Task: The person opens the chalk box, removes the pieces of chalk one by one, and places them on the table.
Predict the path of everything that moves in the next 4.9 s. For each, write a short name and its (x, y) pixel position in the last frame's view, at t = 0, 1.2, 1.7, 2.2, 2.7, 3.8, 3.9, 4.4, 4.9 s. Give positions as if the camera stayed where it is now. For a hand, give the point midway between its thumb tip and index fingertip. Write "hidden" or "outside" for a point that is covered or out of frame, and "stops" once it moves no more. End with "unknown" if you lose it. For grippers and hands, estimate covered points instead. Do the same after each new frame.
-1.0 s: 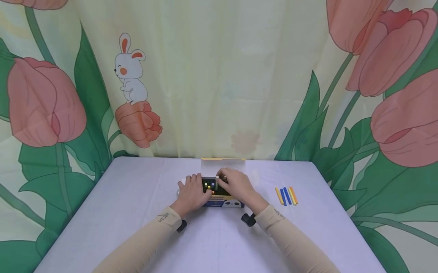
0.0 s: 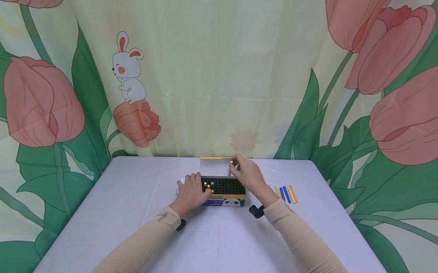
pale green chalk stick: (230, 168) (243, 165) (252, 163) (259, 163) (266, 172) (274, 186) (275, 185) hidden hidden
right hand: (233, 164) (245, 161) (253, 161) (260, 162) (268, 170) (273, 186) stops

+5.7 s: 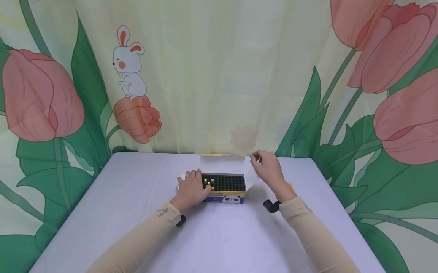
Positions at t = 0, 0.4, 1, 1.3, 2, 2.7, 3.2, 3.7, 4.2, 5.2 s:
lavender chalk stick: (212, 181) (212, 181) (212, 181) (212, 181) (212, 181) (212, 179) (213, 177) (223, 166) (234, 160) (256, 163)
right hand: (254, 158) (238, 161) (221, 174) (217, 182) (214, 182) (213, 179) (215, 173) (225, 163) (236, 157) (257, 162)

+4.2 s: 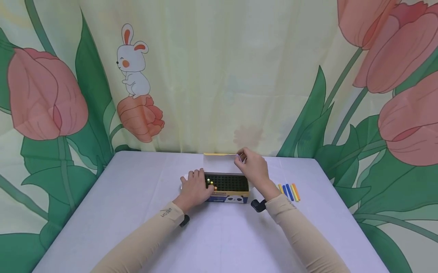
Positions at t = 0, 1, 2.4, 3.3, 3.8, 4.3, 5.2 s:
lavender chalk stick: (238, 160) (260, 164) (279, 188) hidden hidden hidden (279, 193)
right hand: (240, 157) (261, 162) (282, 189) (280, 189) (270, 170) (251, 157) (219, 178)

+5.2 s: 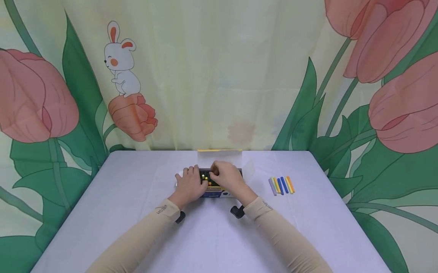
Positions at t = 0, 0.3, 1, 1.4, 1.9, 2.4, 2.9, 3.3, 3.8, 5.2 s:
orange chalk stick: (209, 184) (209, 184) (210, 184) (210, 184) (209, 183) (209, 181) (211, 177) (217, 170) (227, 166) (259, 174)
right hand: (213, 174) (210, 179) (210, 185) (212, 185) (210, 184) (211, 181) (213, 172) (217, 164) (224, 158) (258, 167)

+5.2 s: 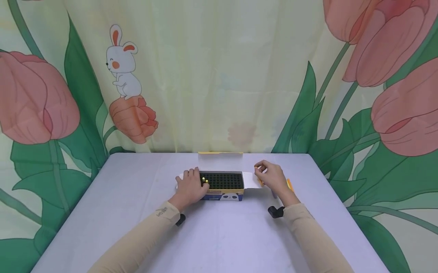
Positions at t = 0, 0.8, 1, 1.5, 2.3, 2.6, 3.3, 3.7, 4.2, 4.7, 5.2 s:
orange chalk stick: (259, 177) (272, 191) stops
right hand: (258, 169) (272, 185) (272, 186) (271, 189) (270, 187) (270, 176) (252, 159) (237, 157) (225, 162) (216, 175) (211, 184)

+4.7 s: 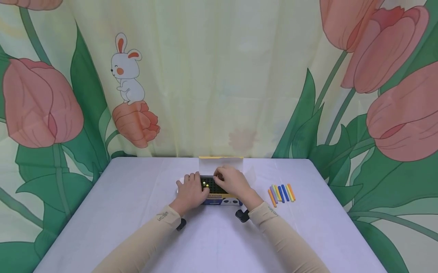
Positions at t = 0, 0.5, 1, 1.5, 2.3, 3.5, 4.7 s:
yellow chalk stick: (207, 186) (207, 186) (207, 186) (208, 186) (208, 184) (207, 182) (217, 171)
right hand: (217, 179) (211, 188) (210, 188) (209, 188) (210, 185) (209, 181) (219, 165)

